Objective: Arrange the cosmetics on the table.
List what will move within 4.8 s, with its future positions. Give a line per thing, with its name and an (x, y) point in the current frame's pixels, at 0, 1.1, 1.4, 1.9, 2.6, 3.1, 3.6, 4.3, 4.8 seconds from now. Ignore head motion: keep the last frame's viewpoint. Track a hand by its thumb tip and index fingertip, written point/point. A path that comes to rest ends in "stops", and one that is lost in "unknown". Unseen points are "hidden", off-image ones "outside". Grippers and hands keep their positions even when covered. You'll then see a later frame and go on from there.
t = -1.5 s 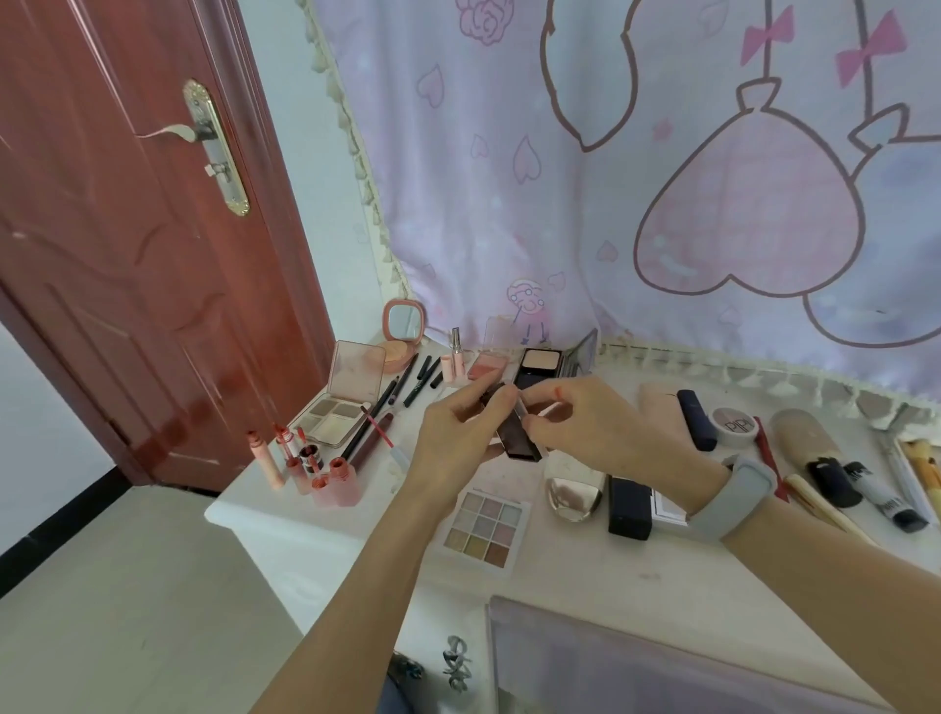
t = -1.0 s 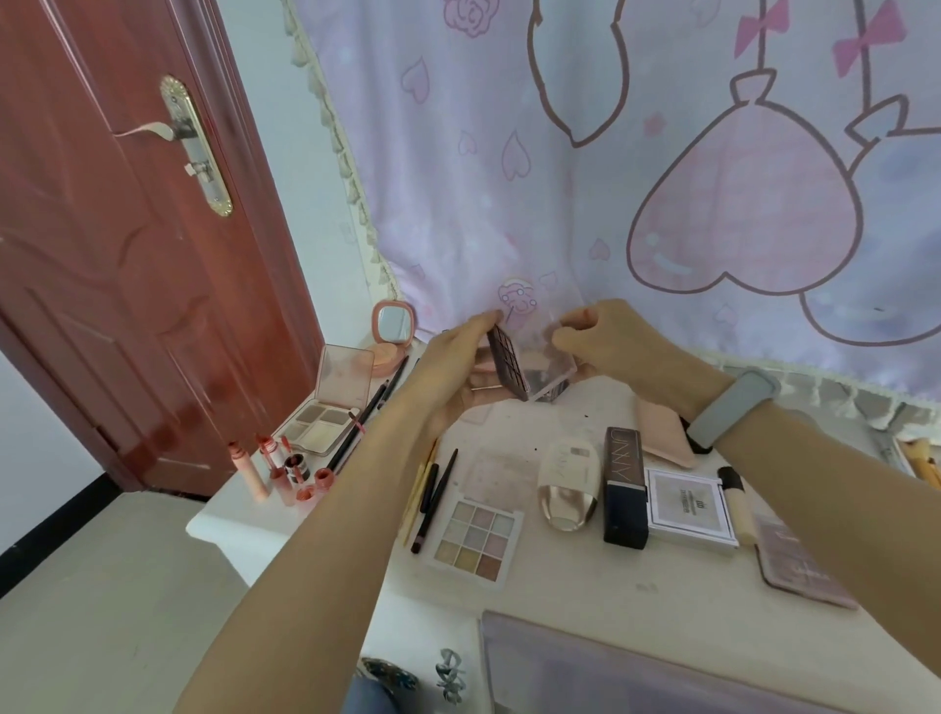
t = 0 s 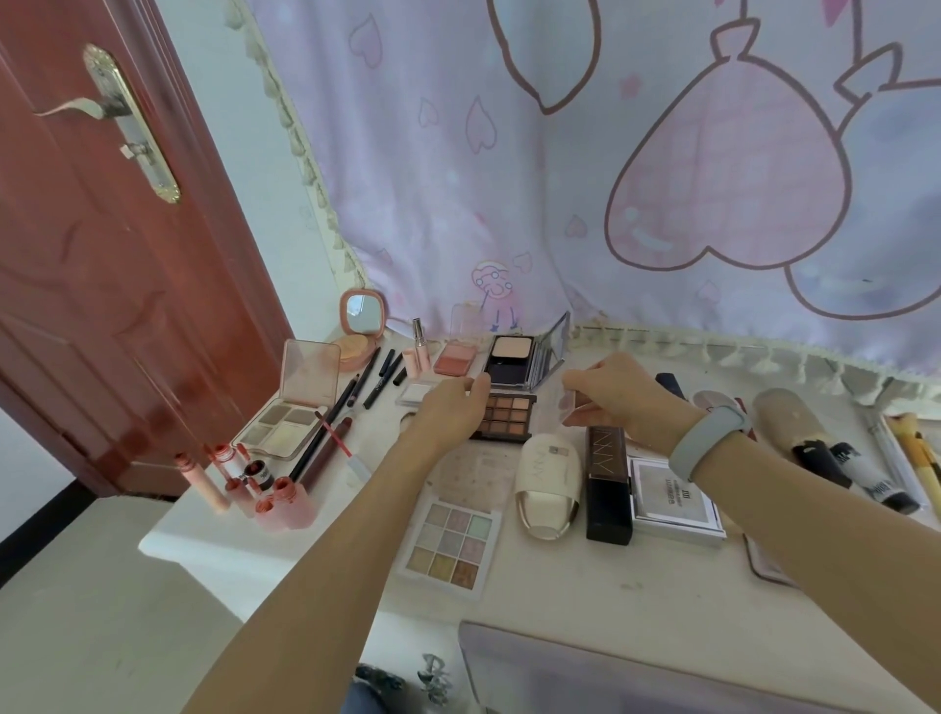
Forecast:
cream oval bottle: (548, 473) (533, 479) (558, 461) (551, 522) (583, 536) (574, 523) (546, 542) (555, 552) (552, 548)
rounded metallic cap: (545, 517) (539, 529) (541, 481) (592, 524) (645, 524) (635, 495) (606, 527) (604, 491) (582, 500)
left hand: (481, 370)/(475, 404) (447, 484)/(459, 461) (495, 509)/(494, 469) (568, 561)/(532, 484) (530, 486)/(557, 532) (606, 571)/(548, 479) (558, 564)/(545, 558) (534, 523)/(506, 528) (553, 595)/(538, 542)
right hand: (563, 386)/(563, 394) (543, 539)/(560, 506) (559, 482)/(565, 475) (574, 473)/(567, 508) (637, 537)/(613, 507) (631, 511)/(618, 457) (599, 511)/(603, 505) (591, 479)/(586, 445) (572, 484)/(553, 453)

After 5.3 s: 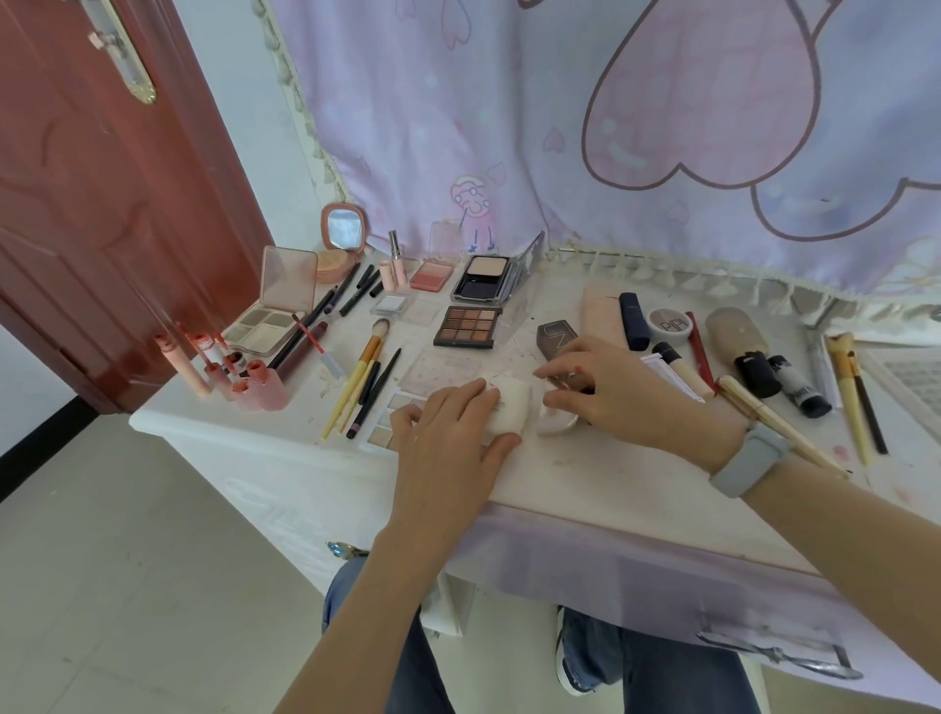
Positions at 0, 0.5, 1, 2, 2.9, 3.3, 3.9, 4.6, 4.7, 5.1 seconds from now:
cream oval bottle: (504, 408) (504, 402) (496, 408) (482, 409) stops
rounded metallic cap: (556, 417) (544, 409) (539, 417) hidden (533, 421) stops
brown foundation pump bottle: (559, 343) (562, 347) (559, 354) (604, 346) (563, 274) (573, 222) (564, 249) stops
black square cap: (578, 381) (594, 392) (599, 396) (650, 313) (714, 244) (665, 241) (589, 267) stops
flat peach tube: (601, 318) (601, 318) (601, 318) (601, 318) (601, 318) (601, 318) (601, 318) (604, 328) (603, 330) (612, 296)
small peach cap: (598, 294) (598, 294) (598, 294) (598, 294) (598, 294) (598, 294) (598, 294) (598, 296) (598, 293) (618, 253)
silver square powder compact: (670, 378) (673, 359) (661, 387) stops
left hand: (510, 442)/(495, 401) (526, 445)/(528, 400) (533, 442)/(542, 420) (632, 374)/(606, 304) (577, 255)/(581, 223) (596, 224)/(588, 195) (574, 253)/(565, 235) (552, 228)/(551, 211) (550, 224)/(550, 214) (573, 245)/(569, 220)
right hand: (538, 392)/(529, 368) (566, 377)/(556, 348) (593, 417)/(571, 380) (621, 306)/(631, 283) (715, 242)/(706, 229) (666, 239)/(654, 228) (591, 276)/(592, 253) (577, 301)/(593, 291) (576, 301)/(592, 290) (599, 247)/(599, 234)

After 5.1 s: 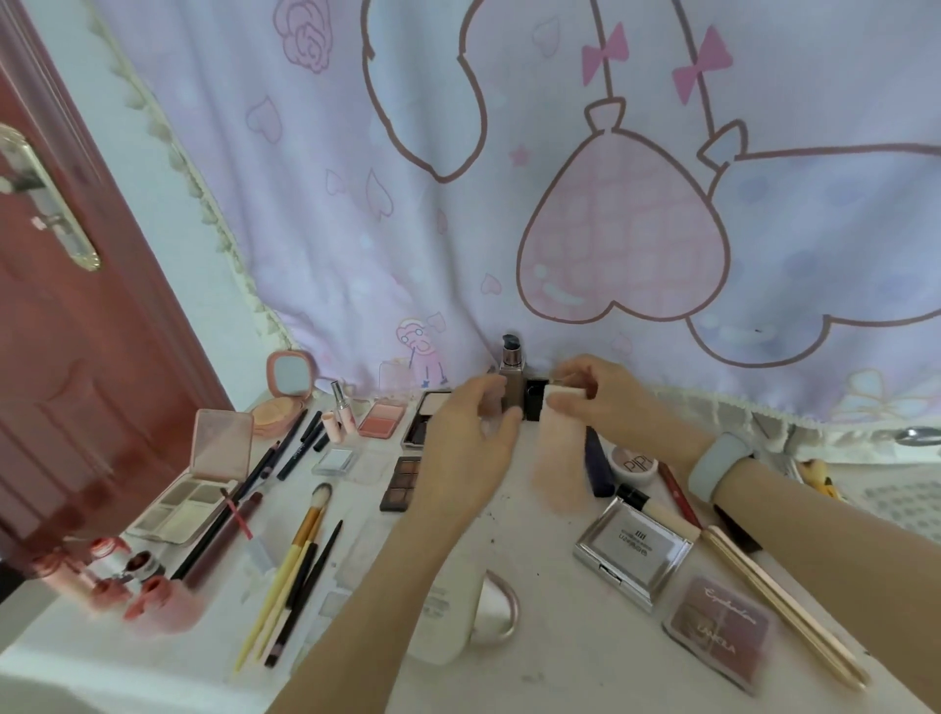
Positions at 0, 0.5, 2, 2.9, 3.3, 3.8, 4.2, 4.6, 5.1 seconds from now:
flat peach tube: (562, 456) (613, 515) (532, 456) (518, 450) (515, 467) stops
small peach cap: (565, 399) (644, 477) (605, 436) (549, 457) stops
navy cosmetic stick with white tip: (600, 473) (600, 473) (600, 473) (601, 479) (584, 444) (594, 542) (614, 549) (605, 564) (572, 448)
navy cap: (591, 440) (591, 440) (591, 440) (589, 442) (573, 434) (625, 493) (624, 519) (634, 537) (673, 412)
left hand: (514, 402)/(507, 374) (607, 500)/(585, 491) (531, 494)/(535, 479) (535, 483)/(527, 483) (566, 497)/(565, 473) (613, 535)/(593, 487) (626, 548)/(613, 505) (641, 564)/(607, 497) (589, 457)/(583, 433)
right hand: (545, 390)/(544, 376) (621, 456)/(607, 457) (600, 427)/(599, 409) (578, 432)/(559, 415) (580, 442)/(577, 409) (613, 494)/(622, 479) (618, 513)/(629, 507) (640, 510)/(631, 505) (681, 407)/(670, 389)

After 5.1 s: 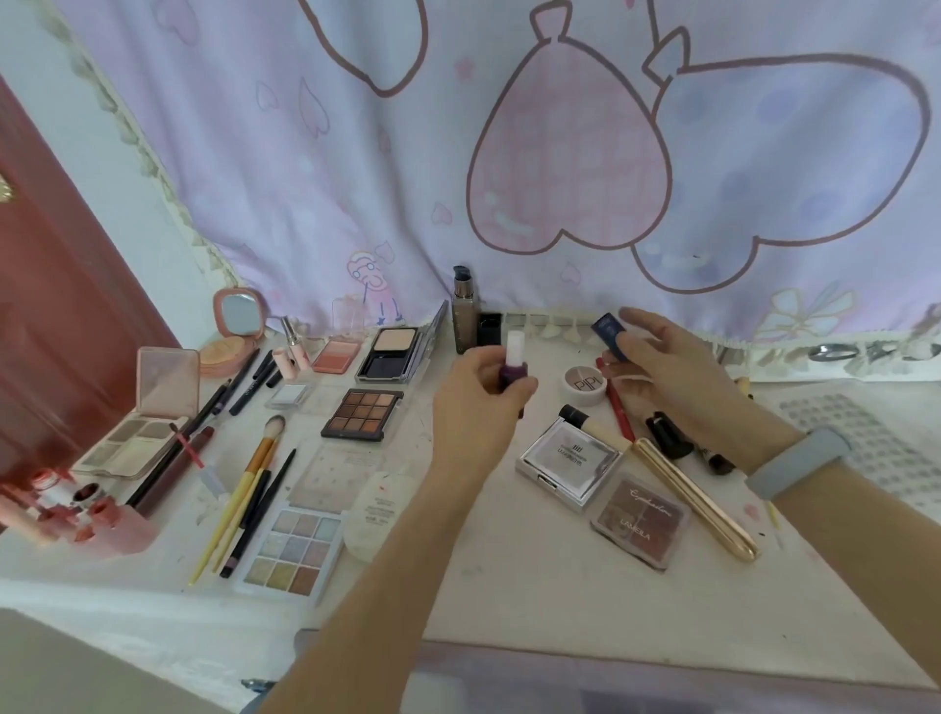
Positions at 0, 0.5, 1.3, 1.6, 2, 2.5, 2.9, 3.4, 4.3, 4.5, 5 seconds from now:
navy cosmetic stick with white tip: (513, 371) (532, 332) (535, 340) stops
navy cap: (612, 336) (570, 329) (558, 356) (558, 352) (564, 340) (553, 346) stops
silver square powder compact: (568, 461) (568, 461) (568, 461) (568, 461) (568, 461) (568, 461) (568, 461) (537, 476) (544, 486) (544, 496) (539, 501)
left hand: (530, 379)/(523, 356) (539, 338)/(536, 322) (535, 344)/(528, 313) (534, 343)/(539, 327) (534, 344)/(537, 327) (532, 344)/(521, 311) (529, 347)/(522, 318) (477, 447)/(485, 430) (501, 475)/(522, 451) (518, 477)/(527, 457) (521, 471)/(556, 498)
right hand: (619, 331)/(610, 314) (565, 329)/(568, 320) (553, 351)/(570, 359) (557, 355)/(578, 361) (557, 348)/(550, 330) (551, 353)/(549, 296) (558, 408)/(551, 389) (525, 512)/(490, 477) (550, 529)/(544, 479) (549, 525)/(537, 498) (545, 496)/(554, 491)

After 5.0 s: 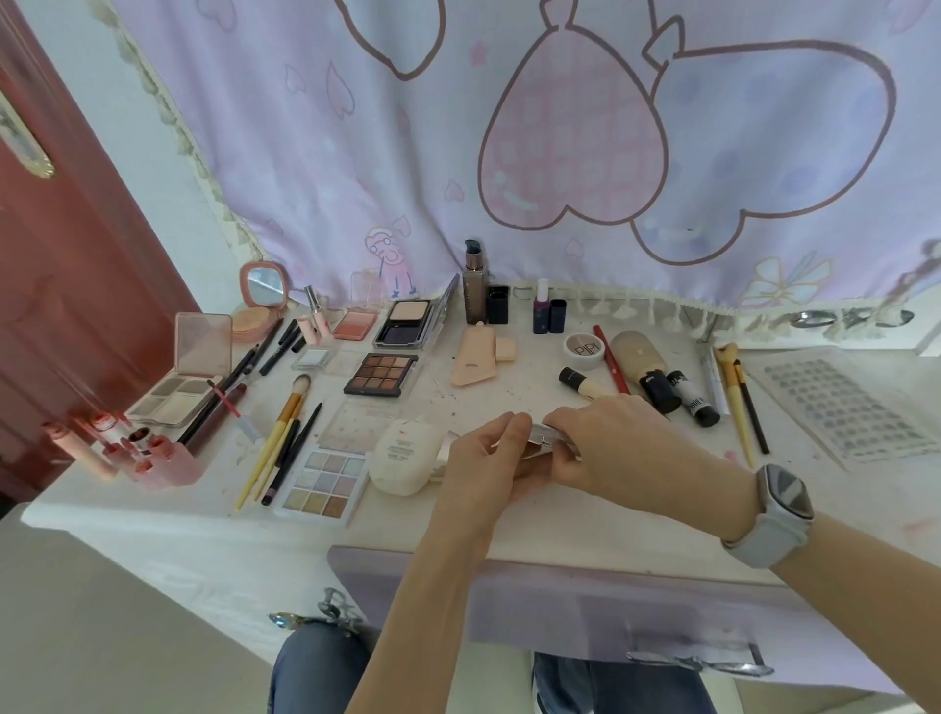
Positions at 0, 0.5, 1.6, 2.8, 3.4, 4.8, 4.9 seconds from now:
silver square powder compact: (541, 442) (548, 437) (557, 420) (559, 417) (538, 415) (513, 390) (513, 390)
cream lip gloss tube: (597, 390) (597, 390) hidden hidden hidden (574, 353) (563, 358)
black lip gloss cap: (570, 378) (570, 378) (570, 378) (570, 378) hidden (623, 327) (607, 337)
left hand: (526, 412)/(556, 434) (530, 410)/(559, 439) (550, 387)/(554, 388) (552, 419)/(545, 404) (517, 423)/(511, 414) (548, 385)/(534, 338) (568, 389)/(558, 348)
right hand: (546, 432)/(554, 432) (551, 430)/(547, 418) (567, 411)/(570, 423) (562, 389)/(573, 409) (571, 387)/(569, 352) (598, 327)/(590, 315) (589, 328)/(574, 338)

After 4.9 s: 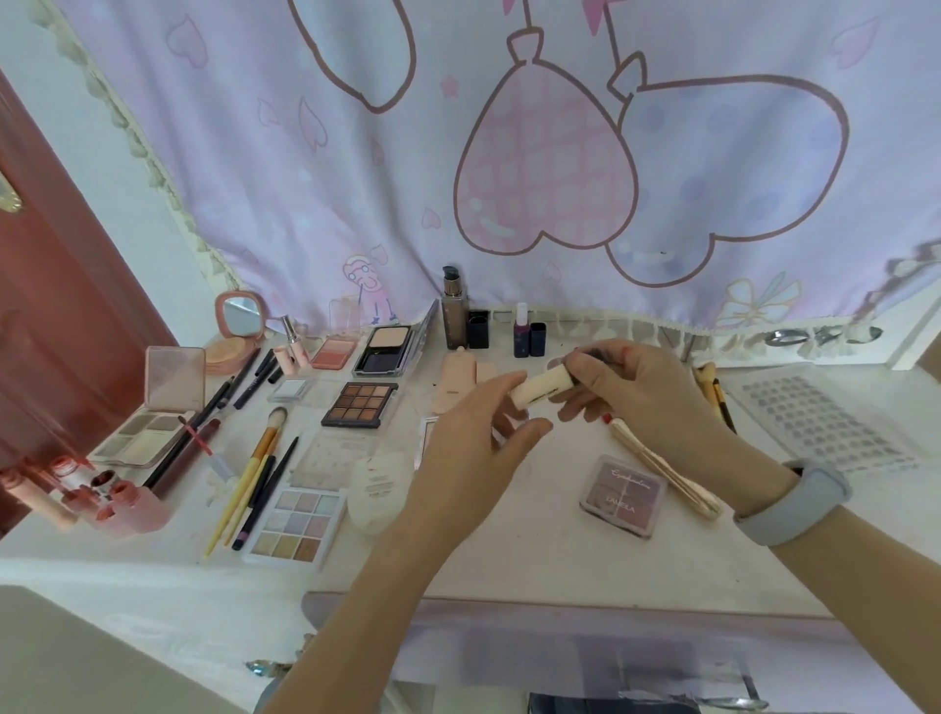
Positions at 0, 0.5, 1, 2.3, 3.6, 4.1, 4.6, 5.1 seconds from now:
cream lip gloss tube: (541, 386) (539, 415) (534, 414) (513, 332) (519, 343) stops
black lip gloss cap: (584, 364) (574, 404) (568, 403) (538, 334) stops
small round white jar: (563, 371) (563, 371) (563, 371) (563, 371) (564, 368) (546, 377) (543, 400) (538, 390)
left hand: (547, 418)/(536, 376) (532, 422)/(515, 434) (522, 420)/(508, 430) (518, 337)/(517, 339) (500, 332)/(501, 323) (568, 405)/(544, 345) (569, 428)/(559, 377) (562, 421)/(540, 361)
right hand: (566, 356)/(551, 366) (568, 376)/(554, 380) (565, 395)/(536, 376) (538, 345)/(537, 340) (548, 375)/(548, 348) (550, 362)/(529, 379) (548, 411)/(531, 383) (540, 390)/(529, 380)

